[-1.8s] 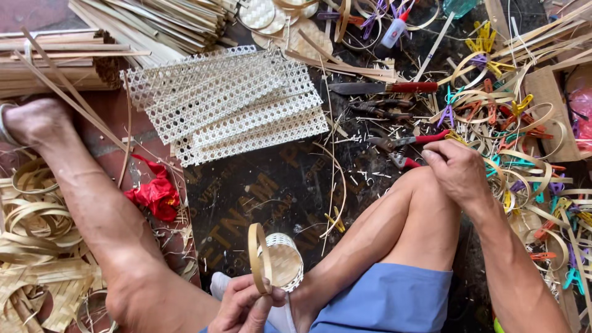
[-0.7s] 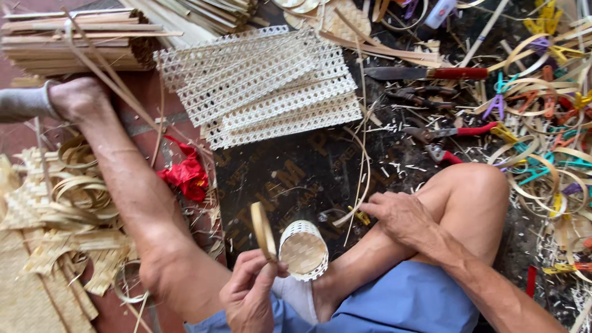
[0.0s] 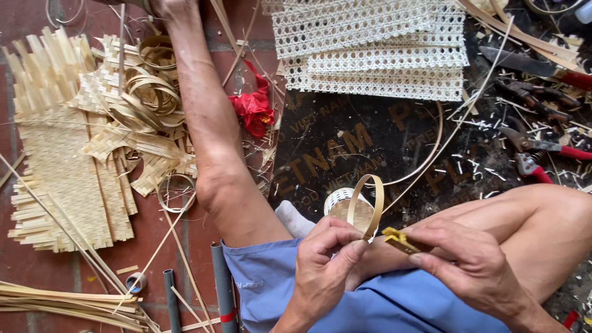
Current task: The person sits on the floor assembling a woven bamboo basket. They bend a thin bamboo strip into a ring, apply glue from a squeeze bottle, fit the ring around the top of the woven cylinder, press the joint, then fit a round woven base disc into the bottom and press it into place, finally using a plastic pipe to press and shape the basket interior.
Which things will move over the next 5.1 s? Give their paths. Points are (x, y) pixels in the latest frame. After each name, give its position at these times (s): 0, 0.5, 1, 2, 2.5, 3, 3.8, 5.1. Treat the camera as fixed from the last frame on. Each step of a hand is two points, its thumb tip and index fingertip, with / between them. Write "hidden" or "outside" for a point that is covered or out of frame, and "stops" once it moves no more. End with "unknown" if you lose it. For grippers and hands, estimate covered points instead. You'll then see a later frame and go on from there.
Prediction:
bamboo ring: (366, 208) (366, 210) (394, 235) (398, 274) (414, 250) (393, 176) (389, 155) (364, 187)
yellow clothespin: (400, 240) (382, 252) (356, 214) (377, 232) (387, 208) (377, 209) (404, 201) (390, 220)
glue bottle with red cap: (585, 11) (585, 11) (585, 11) (585, 11) (585, 11) (585, 11) outside (534, 241)
left hand: (362, 244)/(362, 240) (358, 253)/(357, 247) (348, 232)/(361, 225) (378, 241)/(380, 238) (388, 231)/(393, 227) (372, 200)/(378, 200) (382, 197)/(383, 189) (356, 232)/(357, 221)
right hand: (420, 261)/(416, 234) (418, 261)/(409, 224) (431, 232)/(425, 200) (391, 238)/(390, 222) (407, 216)/(413, 201) (518, 100)/(507, 85) (549, 81)/(563, 65) (511, 257)/(499, 214)

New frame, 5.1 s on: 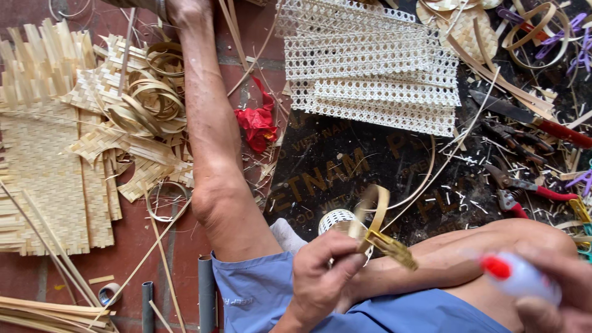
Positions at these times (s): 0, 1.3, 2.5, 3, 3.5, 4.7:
bamboo ring: (370, 216) (423, 243) (291, 118) (259, 67) stops
yellow clothespin: (390, 249) (379, 210) hidden (235, 58) stops
glue bottle with red cap: (521, 277) (473, 269) (465, 189) hidden hidden hidden
bamboo ring: (167, 201) (167, 201) (167, 201) (167, 201) (167, 201) (311, 223)
left hand: (361, 259)/(362, 248) (376, 254)/(391, 259) (269, 119)/(276, 123) (197, 65)/(202, 63) (117, 171)/(115, 171) (289, 210)/(290, 197)
right hand: (505, 293)/(494, 251) (456, 276)/(465, 246) (441, 177)/(441, 166) (309, 89)/(317, 76) outside (485, 180)/(484, 166)

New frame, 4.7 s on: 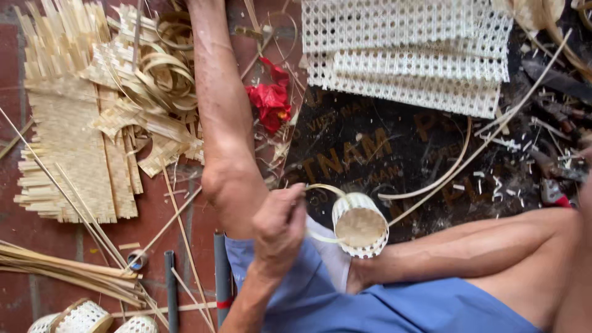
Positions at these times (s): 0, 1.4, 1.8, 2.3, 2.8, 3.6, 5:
bamboo ring: (324, 213) (375, 276) (380, 280) (383, 290) (382, 256) (365, 235) (349, 234)
white woven cane cylinder: (360, 225) (360, 225) (360, 225) (360, 225) (360, 231) (363, 232) (383, 242)
round woven bamboo disc: (360, 227) (360, 227) (360, 227) (360, 227) (360, 227) (364, 234) (396, 268)
left hand: (300, 199)/(300, 185) (341, 277)/(351, 265) (350, 292)/(356, 279) (357, 321)/(363, 313) (339, 237)/(335, 218) (348, 238)/(343, 222) (344, 215)/(355, 218)
right hand: (535, 173)/(535, 156) (407, 282)/(406, 262) (407, 296)/(411, 281) (402, 265)/(403, 248) (398, 237)/(401, 231) (382, 224)/(387, 216) (417, 327)/(425, 324)

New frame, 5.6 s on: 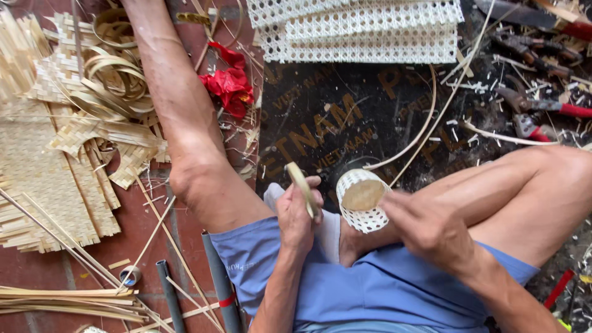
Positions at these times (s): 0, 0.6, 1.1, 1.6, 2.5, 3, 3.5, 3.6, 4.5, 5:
bamboo ring: (303, 191) (362, 231) (362, 219) (362, 201) (349, 174) (348, 178) (348, 183) (352, 190) (349, 200) (351, 180)
white woven cane cylinder: (364, 200) (364, 200) (364, 200) (362, 199) (349, 175) (349, 183) stops
round woven bamboo disc: (364, 195) (364, 195) (364, 195) (369, 190) (346, 157) (350, 174) stops
left hand: (298, 184)/(317, 183) (344, 217)/(340, 201) (346, 209)/(339, 192) (352, 200)/(343, 187) (332, 157)/(349, 150) (331, 176)/(330, 165) (333, 187)/(325, 167) (335, 186)/(326, 167) (339, 204)/(328, 181) (339, 179)/(333, 165)
right hand: (397, 214)/(390, 199) (388, 222)/(391, 206) (383, 221)/(389, 205) (389, 195)/(393, 189) (368, 157)/(367, 152) (367, 164)/(365, 159) (370, 170)/(373, 164) (373, 173)/(376, 167) (371, 179)/(374, 172) (372, 168)/(376, 165)

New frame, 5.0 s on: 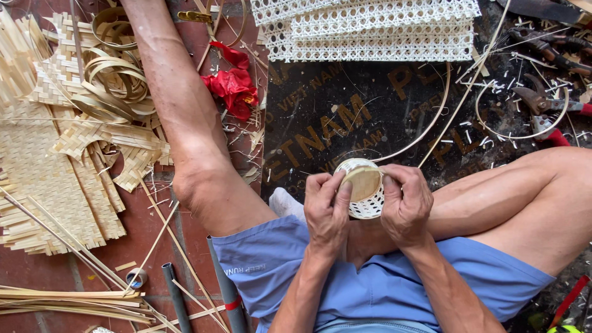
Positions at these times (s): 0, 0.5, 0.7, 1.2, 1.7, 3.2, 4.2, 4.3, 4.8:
bamboo ring: (361, 186) (335, 169) (331, 165) (336, 172) (308, 186) (301, 185) (344, 184) (344, 185) (349, 186)
white woven cane cylinder: (360, 189) (334, 171) (332, 169) (336, 173) (315, 180) (327, 186) (348, 191) (348, 192) (355, 193)
round woven bamboo disc: (361, 183) (334, 167) (329, 164) (333, 170) (312, 178) (389, 190) (389, 70) stops
left hand: (348, 185)/(342, 170) (321, 163)/(319, 160) (310, 155)/(321, 147) (307, 158)/(320, 147) (295, 174)/(294, 157) (298, 191)/(308, 191) (325, 186)/(320, 171) (327, 182)/(323, 170) (335, 199)/(329, 181)
right hand: (384, 174)/(388, 171) (353, 155)/(358, 153) (344, 149)/(348, 148) (364, 143)/(355, 142) (434, 148)/(428, 144) (404, 194)/(413, 173) (376, 180)/(372, 173) (374, 176)/(370, 169) (380, 197)/(380, 182)

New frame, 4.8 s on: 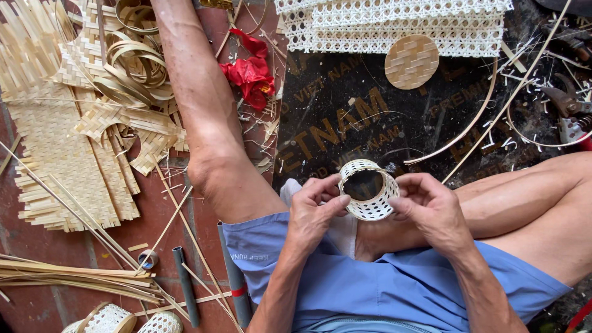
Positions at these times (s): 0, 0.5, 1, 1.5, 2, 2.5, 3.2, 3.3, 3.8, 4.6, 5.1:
bamboo ring: (363, 182) (362, 175) (363, 171) (363, 171) (363, 171) (363, 171) (363, 168) (362, 167) (361, 168) (365, 165) (365, 164)
white woven cane cylinder: (368, 190) (366, 185) (368, 180) (368, 180) (368, 180) (368, 180) (369, 178) (369, 177) (366, 179) (372, 174) (372, 175)
thin curved bamboo strip: (471, 127) (471, 127) (498, 129) (431, 240) (388, 242) (387, 204) (373, 158) (372, 157) (370, 160) stops
left hand: (348, 195)/(342, 176) (338, 200)/(332, 182) (332, 199)/(329, 186) (329, 194)/(332, 188) (308, 208)/(314, 195) (357, 268)/(361, 258) (364, 225)/(373, 206) (369, 216)/(373, 199) (360, 208)/(360, 205) (352, 221)/(347, 212) (353, 222)/(349, 211)
right hand: (394, 196)/(395, 180) (406, 185)/(410, 173) (464, 184)/(473, 177) (531, 213)/(514, 202) (471, 222)/(456, 209) (432, 275)/(423, 257) (401, 226)/(392, 206) (402, 226)/(391, 205) (404, 228)/(389, 207) (377, 213)/(373, 201) (391, 207)/(383, 205)

